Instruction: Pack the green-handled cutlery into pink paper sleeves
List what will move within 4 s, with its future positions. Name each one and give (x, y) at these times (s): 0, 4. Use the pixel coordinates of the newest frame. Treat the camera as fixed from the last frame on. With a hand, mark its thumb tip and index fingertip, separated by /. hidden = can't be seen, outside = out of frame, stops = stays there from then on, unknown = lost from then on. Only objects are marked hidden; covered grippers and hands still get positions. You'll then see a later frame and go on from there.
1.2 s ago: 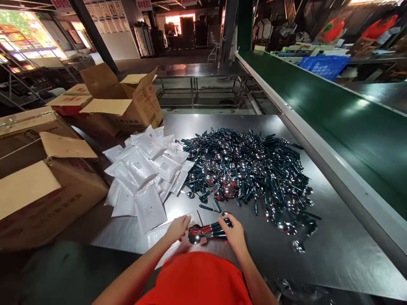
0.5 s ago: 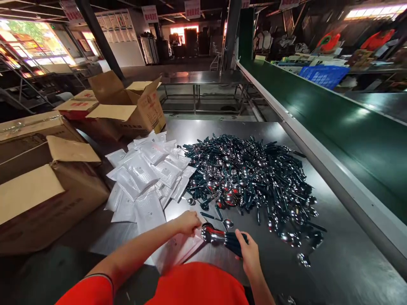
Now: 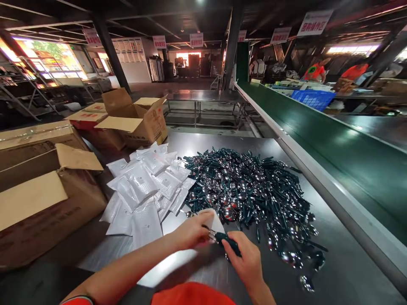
pale pink padded sleeve: (186, 248) (225, 254)
left hand: (210, 244)/(215, 240) (209, 232)/(209, 247)

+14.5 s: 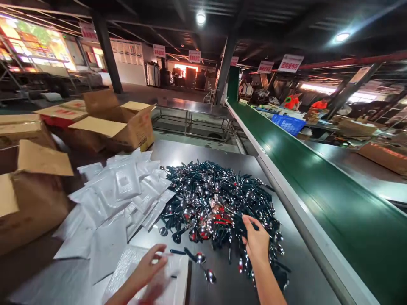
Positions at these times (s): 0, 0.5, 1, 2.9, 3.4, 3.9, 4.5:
bunch of green-handled spoons: (233, 220) (180, 253) (177, 267) hidden hidden (171, 261) (167, 250)
left hand: (169, 257)/(168, 250) (159, 234)/(164, 233) (159, 238)/(162, 243) unknown
right hand: (243, 214)/(243, 217) (195, 251)/(195, 250) (192, 262)/(191, 258) unknown

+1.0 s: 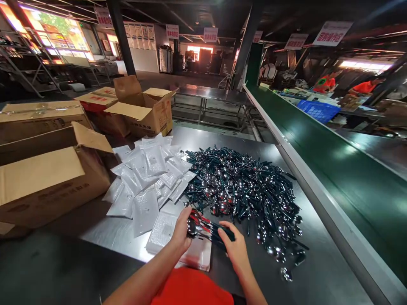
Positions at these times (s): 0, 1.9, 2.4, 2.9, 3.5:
bunch of green-handled spoons: (209, 229) hidden hidden (205, 223) (199, 216)

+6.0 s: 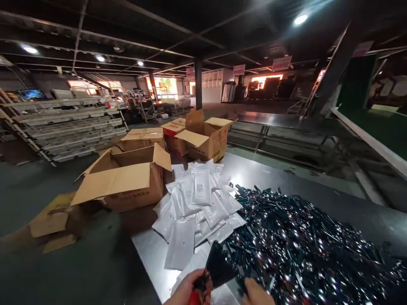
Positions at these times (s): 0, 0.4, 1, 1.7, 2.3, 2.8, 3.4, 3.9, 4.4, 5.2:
bunch of green-handled spoons: (209, 275) (222, 272) outside outside outside outside outside outside outside outside
pale pink padded sleeve: (207, 284) (207, 284) (207, 284) (207, 284) (207, 284) (207, 284) (207, 284) (207, 284) (207, 284) outside
left hand: (206, 265)/(205, 283) (218, 265)/(220, 276) (219, 285)/outside unknown
right hand: (251, 295)/(241, 289) outside outside outside outside outside outside outside outside outside

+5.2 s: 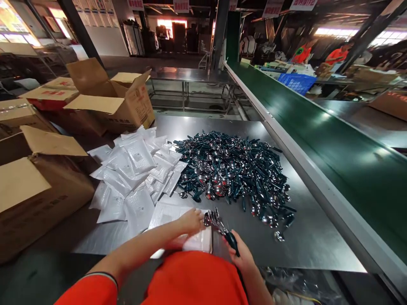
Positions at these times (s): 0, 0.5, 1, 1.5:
bunch of green-handled spoons: (221, 230) (217, 229) (222, 221) (214, 209)
pale pink padded sleeve: (179, 236) (179, 239) (181, 242) (195, 238)
right hand: (231, 228)/(229, 236) (228, 225)/(228, 226) (232, 210)/(229, 212) (221, 213)/(215, 202)

